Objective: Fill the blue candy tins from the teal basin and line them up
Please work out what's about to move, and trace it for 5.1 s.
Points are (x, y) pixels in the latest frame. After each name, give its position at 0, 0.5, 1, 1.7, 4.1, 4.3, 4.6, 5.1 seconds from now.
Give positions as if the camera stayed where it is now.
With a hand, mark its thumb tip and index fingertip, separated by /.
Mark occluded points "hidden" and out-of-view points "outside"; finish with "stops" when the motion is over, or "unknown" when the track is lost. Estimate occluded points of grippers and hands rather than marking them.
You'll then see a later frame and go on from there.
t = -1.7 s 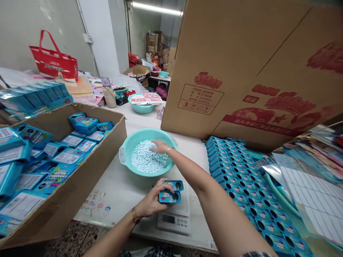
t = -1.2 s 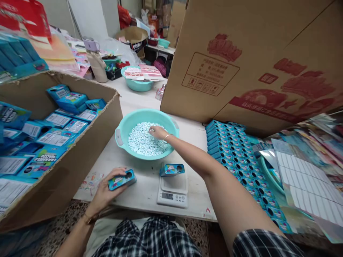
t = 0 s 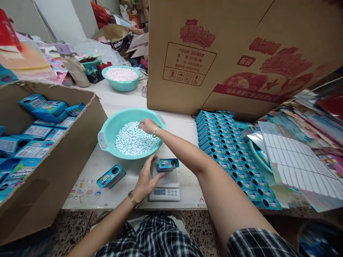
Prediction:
blue candy tin: (168, 165) (168, 165) (168, 165) (168, 165) (194, 116) stops
blue candy tin: (111, 177) (111, 177) (111, 177) (111, 177) (111, 177) (111, 177) (111, 177) (130, 178)
handful of pale blue candies: hidden hidden hidden hidden hidden hidden (194, 161) (188, 168)
left hand: (162, 171)/(156, 155) (133, 191)/(130, 181) (138, 189)/(136, 180) (148, 181)/(146, 171) (192, 114)/(202, 106) (196, 105)/(201, 91) (148, 129)/(141, 101) (131, 184)/(134, 173)
right hand: (137, 123)/(139, 126) (176, 144)/(176, 149) (178, 156)/(175, 158) (180, 162)/(177, 159) unknown

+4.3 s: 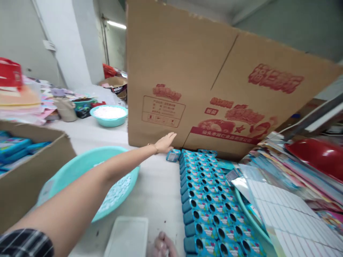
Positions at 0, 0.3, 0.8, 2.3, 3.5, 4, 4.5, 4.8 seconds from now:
blue candy tin: outside outside outside (124, 247) (115, 253) (115, 253) (119, 249) (120, 246)
handful of pale blue candies: hidden (161, 232) (148, 249) (144, 238) (162, 232) (169, 242) (160, 252) hidden
left hand: (173, 148)/(177, 135) (74, 200)/(79, 159) outside outside/(128, 234) outside/(106, 231) outside/(102, 234) outside/(124, 228) outside/(121, 227)
right hand: (164, 235)/(160, 234) (156, 220)/(161, 222) (145, 230)/(152, 229) (152, 215)/(148, 223) (163, 215)/(163, 222) (169, 223)/(168, 229) (161, 228)/(158, 229) (134, 230)/(129, 228)

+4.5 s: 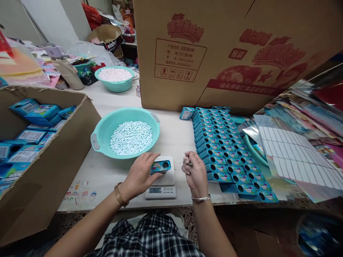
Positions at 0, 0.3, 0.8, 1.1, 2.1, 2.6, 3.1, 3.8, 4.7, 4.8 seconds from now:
blue candy tin: (160, 167) (159, 166) (161, 167) (163, 165) (185, 118) stops
blue candy tin: hidden hidden hidden hidden hidden hidden hidden (5, 103) (109, 127) (123, 127)
blue candy tin: hidden hidden hidden hidden hidden hidden hidden (20, 110) (96, 132) (111, 127)
left hand: (161, 172)/(162, 155) (161, 171)/(159, 155) (163, 173)/(163, 155) (169, 157)/(170, 152) unknown
right hand: (190, 153)/(187, 154) (171, 153)/(167, 154) (182, 153)/(178, 151) (196, 160)/(192, 158) unknown

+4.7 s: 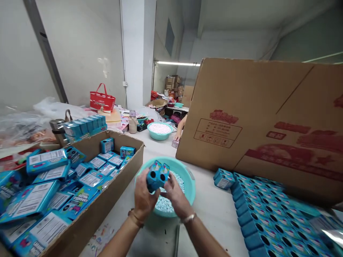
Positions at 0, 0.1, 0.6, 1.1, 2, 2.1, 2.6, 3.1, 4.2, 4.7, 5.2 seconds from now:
blue candy tin: (163, 175) (174, 179) (168, 179) (145, 166) (150, 179) (150, 181) (172, 184) (165, 168) (168, 172) (165, 170) (157, 171)
blue candy tin: (153, 176) (165, 176) (162, 176) (146, 174) (149, 183) (149, 186) (170, 190) (163, 173) (165, 178) (164, 177) (157, 178)
handful of pale blue candies: hidden hidden hidden hidden hidden hidden (175, 183) (169, 168) (170, 171) (167, 180) (165, 188)
left hand: (158, 185)/(148, 171) (166, 191)/(159, 175) (164, 179)/(155, 160) (155, 176)/(147, 168) (177, 201)/(175, 189) (168, 204)/(168, 191) (167, 198)/(169, 180) (165, 180)/(162, 163) (167, 184)/(163, 167) (165, 185)/(162, 166) (159, 183)/(153, 167)
right hand: (166, 178)/(165, 169) (167, 183)/(175, 170) (175, 174)/(169, 171) (151, 168)/(153, 170) unknown

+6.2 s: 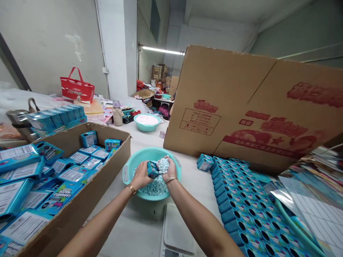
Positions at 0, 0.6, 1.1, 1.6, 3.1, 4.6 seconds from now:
blue candy tin: (153, 167) (154, 162) (154, 165) (151, 164) (187, 218) (190, 218)
blue candy tin: (152, 172) (152, 167) (152, 171) (150, 171) (160, 226) (130, 217)
handful of pale blue candies: (163, 166) (158, 161) (159, 159) hidden hidden hidden
left hand: (152, 178)/(150, 163) (154, 175)/(150, 159) (153, 177)/(152, 160) (155, 176)/(152, 162) (162, 237)/(166, 218) (198, 230)/(196, 209)
right hand: (168, 157)/(165, 158) (161, 150)/(159, 150) (161, 149)/(159, 150) (160, 152)/(153, 156) (173, 168)/(170, 170) (205, 185)/(204, 191)

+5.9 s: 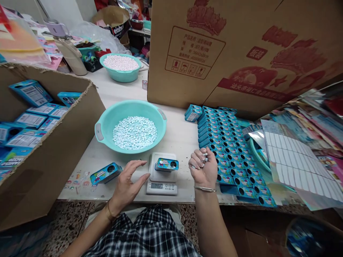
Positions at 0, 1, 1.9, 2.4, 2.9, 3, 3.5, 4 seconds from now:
handful of pale blue candies: (205, 157) (187, 158) (217, 158) hidden hidden hidden (211, 170) hidden
left hand: (147, 174)/(147, 163) (163, 160)/(163, 161) (130, 173)/(132, 171) (139, 176)/(141, 174) (139, 175)/(141, 174) (139, 175)/(140, 173) (146, 167)/(149, 161) (170, 164)/(168, 166)
right hand: (205, 148)/(206, 154) (189, 145)/(187, 153) (219, 148)/(218, 155) (172, 160)/(172, 163) (180, 156)/(178, 161) (190, 153)/(188, 157) (211, 160)/(207, 159) (199, 157)/(196, 158)

